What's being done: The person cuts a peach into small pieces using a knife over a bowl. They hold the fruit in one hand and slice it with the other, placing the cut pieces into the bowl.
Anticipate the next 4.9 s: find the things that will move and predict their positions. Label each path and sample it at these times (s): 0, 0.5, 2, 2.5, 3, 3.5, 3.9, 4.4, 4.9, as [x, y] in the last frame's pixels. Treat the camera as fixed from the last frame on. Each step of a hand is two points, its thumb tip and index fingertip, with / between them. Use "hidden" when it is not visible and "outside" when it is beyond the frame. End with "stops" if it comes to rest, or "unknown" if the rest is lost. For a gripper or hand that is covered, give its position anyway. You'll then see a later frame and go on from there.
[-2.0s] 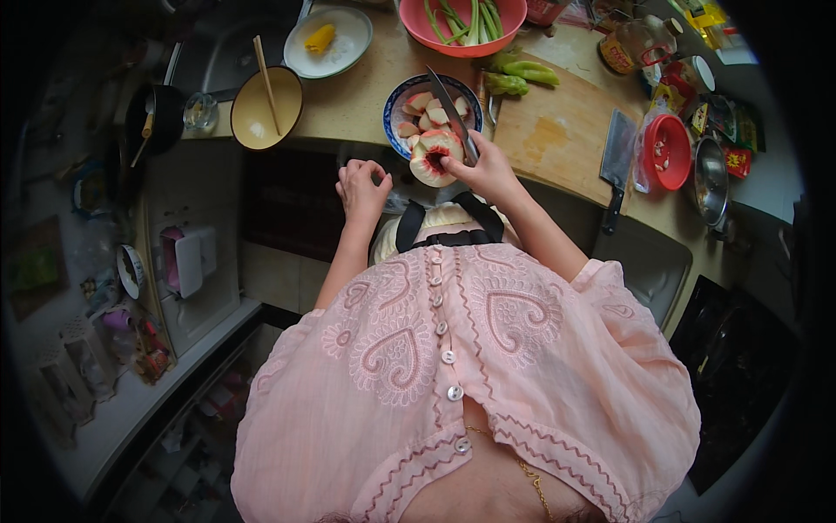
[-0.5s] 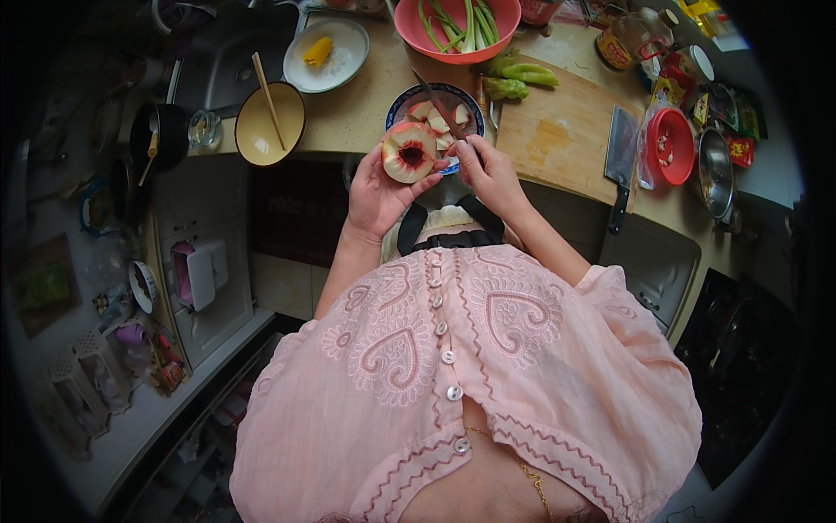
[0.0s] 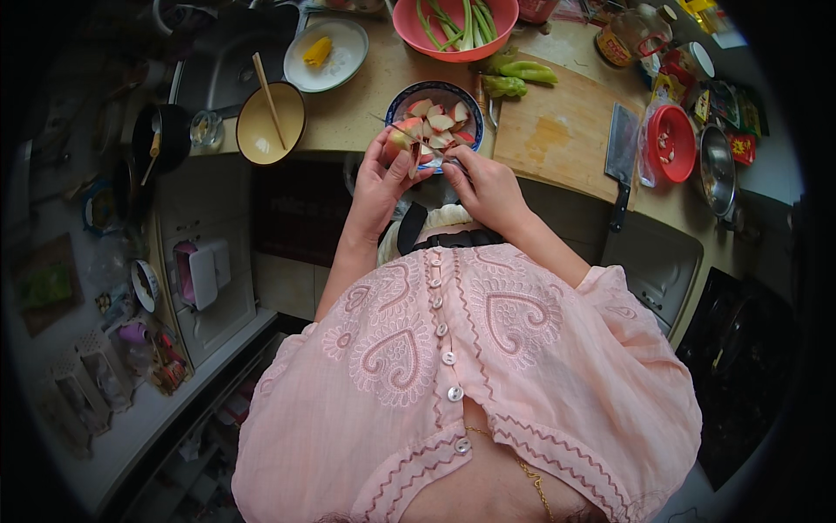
peach half: [401, 144] [400, 143] [395, 152] [395, 155] [391, 156] stops
left hand: [407, 154]/[400, 126] [415, 157]/[395, 127] [413, 165]/[390, 138] [415, 168]/[387, 140] [413, 167]/[378, 140] [408, 161]/[373, 137] stops

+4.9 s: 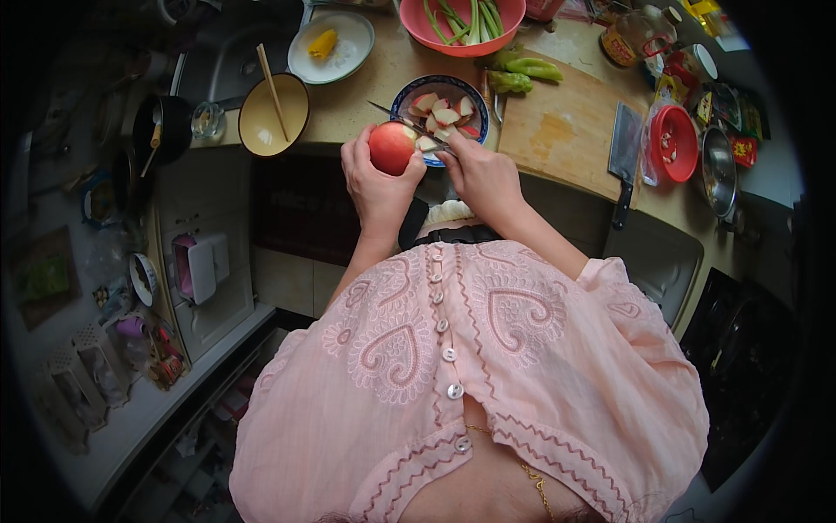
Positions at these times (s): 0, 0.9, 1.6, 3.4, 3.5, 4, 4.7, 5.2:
peach half: [392, 146] [410, 180] [403, 179] [379, 169] [382, 167] [387, 164] [383, 157] [372, 156]
small kitchen knife: [418, 129] [420, 142] [471, 153] [403, 164] [403, 159] [415, 154] [417, 141] [432, 131]
left hand: [414, 155]/[372, 128] [415, 198]/[409, 142] [417, 193]/[388, 155] [402, 175]/[363, 157] [406, 172]/[367, 154] [411, 167]/[374, 153] [407, 158]/[370, 147] [390, 163]/[360, 143]
right hand: [442, 156]/[454, 150] [447, 161]/[454, 148] [494, 171]/[499, 162] [430, 188]/[435, 172] [434, 185]/[439, 170] [442, 178]/[447, 165] [443, 166]/[451, 157] [454, 155]/[459, 144]

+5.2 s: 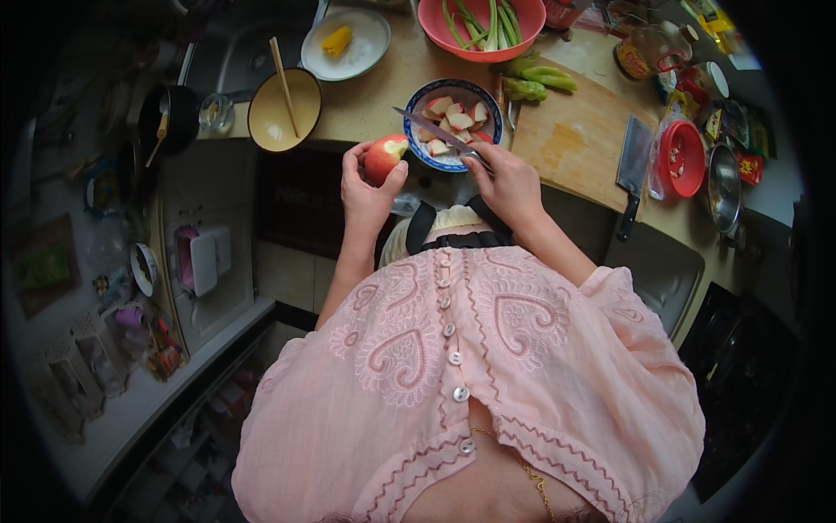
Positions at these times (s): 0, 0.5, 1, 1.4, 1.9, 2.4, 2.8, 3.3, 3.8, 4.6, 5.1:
peach half: [384, 158] [436, 165] [465, 165] [481, 168] [479, 170] [461, 165] [458, 167] [448, 161] [449, 158] [429, 137] [423, 135]
small kitchen knife: [445, 136] [465, 124] [489, 126] [508, 131] [504, 132] [483, 123] [480, 124] [473, 119] [466, 117] [439, 149] [440, 146]
left hand: [403, 166]/[372, 144] [425, 167]/[427, 155] [438, 154]/[437, 148] [427, 136]/[425, 126] [417, 128]/[413, 124] [393, 180]/[390, 177] [401, 189]/[394, 181] [406, 147]/[431, 142] [429, 152]/[446, 133] [438, 155]/[435, 128] [435, 153]/[429, 131]
right hand: [466, 161]/[472, 151] [453, 166]/[455, 146] [469, 172]/[470, 148] [485, 174]/[489, 156] [482, 176]/[486, 159] [465, 170]/[467, 151] [461, 173]/[465, 154] [452, 166]/[456, 145] [456, 164]/[461, 142] [468, 177]/[474, 174] [469, 176]/[480, 178]

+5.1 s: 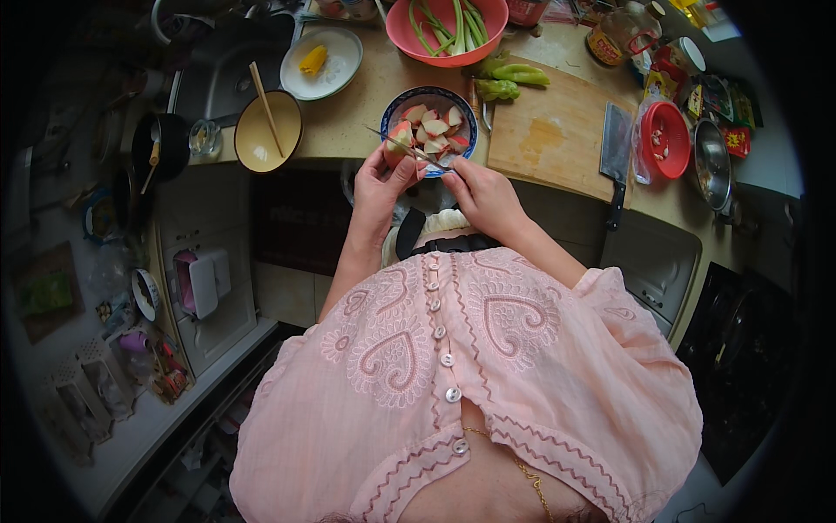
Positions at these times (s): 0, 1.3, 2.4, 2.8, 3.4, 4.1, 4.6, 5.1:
peach half: [398, 144] [408, 150] [419, 152] [419, 150] [413, 148] [422, 146] stops
small kitchen knife: [415, 153] [426, 152] [441, 156] [432, 149] [428, 148] [448, 128] stops
left hand: [410, 160]/[405, 140] [417, 154]/[402, 145] [432, 158]/[414, 154] [428, 156]/[412, 149] [422, 154]/[404, 149] [419, 149]/[415, 139] [412, 148]/[405, 143] [414, 145]/[403, 138]
right hand: [446, 180]/[458, 180] [440, 167]/[454, 171] [458, 169]/[470, 172] [446, 165]/[459, 170] [445, 162]/[456, 165] [471, 142]/[473, 165] stops

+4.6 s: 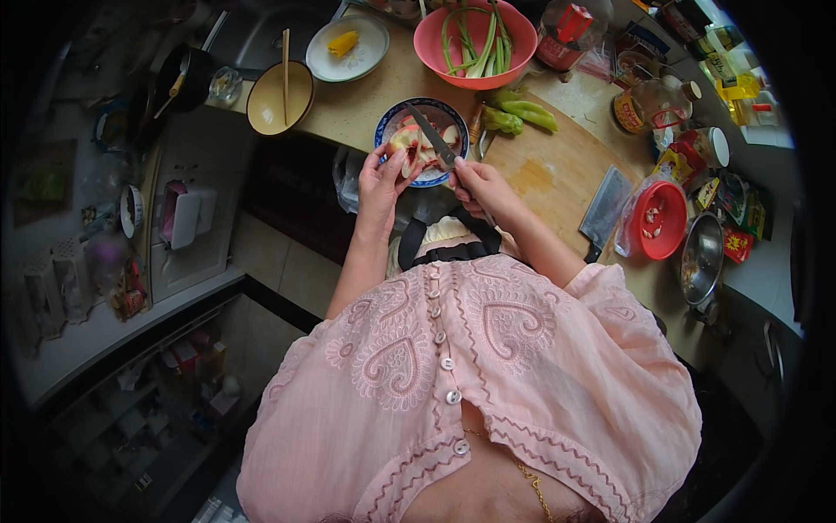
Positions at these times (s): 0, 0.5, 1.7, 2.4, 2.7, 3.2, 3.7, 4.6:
right hand: [457, 160]/[454, 185] [457, 159]/[457, 185] [446, 155]/[447, 181] [441, 165]/[443, 190] [444, 161]/[443, 184] [453, 148]/[454, 168] [455, 154]/[469, 160] [455, 154]/[451, 179]

